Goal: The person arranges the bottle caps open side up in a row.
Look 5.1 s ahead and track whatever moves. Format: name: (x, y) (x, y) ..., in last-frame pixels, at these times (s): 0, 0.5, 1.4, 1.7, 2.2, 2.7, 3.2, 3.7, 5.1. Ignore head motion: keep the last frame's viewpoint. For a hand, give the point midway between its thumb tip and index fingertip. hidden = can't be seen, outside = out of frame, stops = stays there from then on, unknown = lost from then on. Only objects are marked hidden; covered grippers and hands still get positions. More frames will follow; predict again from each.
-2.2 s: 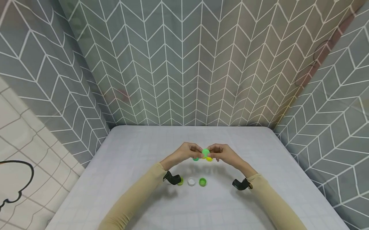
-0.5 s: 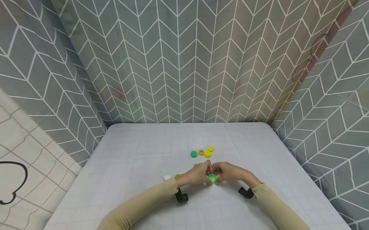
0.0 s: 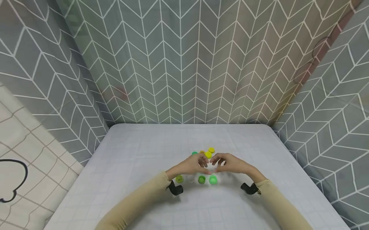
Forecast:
dark green bottle cap: (194, 153) (194, 153) (194, 153) (194, 153) (195, 155) (196, 150) (198, 145) (205, 145) (222, 178)
left hand: (208, 169) (190, 153) (185, 148) (190, 154) (193, 157) (194, 152) (197, 149) (204, 148) (222, 180)
right hand: (212, 168) (213, 153) (197, 147) (195, 153) (196, 156) (197, 151) (199, 146) (207, 147) (225, 181)

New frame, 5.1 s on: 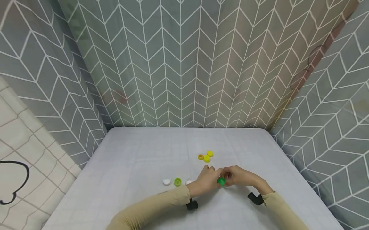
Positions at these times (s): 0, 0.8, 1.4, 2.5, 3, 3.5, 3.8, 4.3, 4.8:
orange-yellow bottle cap: (201, 157) (201, 157) (201, 157) (201, 157) (200, 157) (200, 156) (200, 155) (202, 150) (209, 149)
left hand: (221, 183) (220, 183) (208, 160) (198, 158) (198, 160) (199, 160) (198, 158) (201, 152) (208, 152)
right hand: (223, 184) (220, 178) (216, 155) (201, 157) (201, 160) (201, 159) (200, 158) (202, 152) (209, 152)

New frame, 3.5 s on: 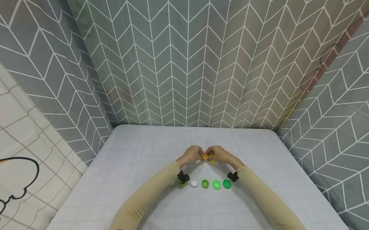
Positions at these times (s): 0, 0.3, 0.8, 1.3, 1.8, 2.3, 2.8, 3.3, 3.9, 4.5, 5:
orange-yellow bottle cap: (205, 157) (205, 156) (208, 150) (215, 150) (224, 153) (225, 157) (235, 159) (240, 178) (238, 183) stops
left hand: (204, 160) (203, 159) (207, 152) (214, 153) (222, 156) (226, 159) (235, 163) (240, 181) (238, 187) (238, 186) (227, 170)
right hand: (206, 159) (205, 158) (207, 153) (215, 153) (222, 155) (227, 160) (237, 161) (242, 180) (241, 186) (238, 184) (233, 162)

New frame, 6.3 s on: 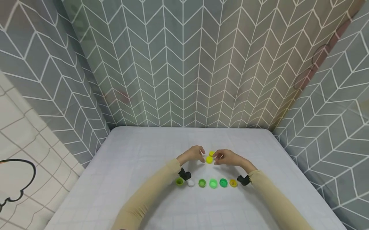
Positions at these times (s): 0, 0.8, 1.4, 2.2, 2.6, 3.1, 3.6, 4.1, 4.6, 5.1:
yellow bottle cap: (209, 160) (209, 158) (209, 155) (210, 148) (211, 146) (212, 151) (214, 153) (231, 161) (243, 173) (243, 182)
left hand: (204, 159) (208, 163) (208, 159) (208, 152) (209, 150) (211, 152) (214, 155) (230, 164) (243, 177) (243, 185)
right hand: (213, 161) (211, 161) (211, 157) (211, 150) (212, 146) (212, 151) (215, 154) (232, 164) (245, 176) (246, 185)

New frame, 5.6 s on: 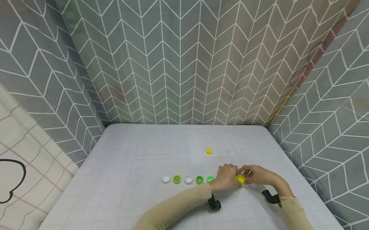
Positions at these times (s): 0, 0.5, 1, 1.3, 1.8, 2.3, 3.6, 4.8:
left hand: (241, 183) (234, 179) (212, 168) (203, 157) (198, 147) (200, 151) (204, 154) (208, 150)
right hand: (241, 180) (234, 164) (220, 161) (217, 154) (209, 145) (207, 147) (207, 153) (210, 150)

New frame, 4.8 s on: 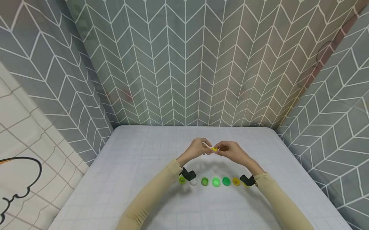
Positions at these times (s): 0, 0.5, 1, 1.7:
yellow bottle cap: (215, 149) (213, 150) (217, 152) (254, 168)
left hand: (213, 151) (213, 154) (217, 155) (251, 169)
right hand: (214, 151) (214, 152) (218, 154) (254, 168)

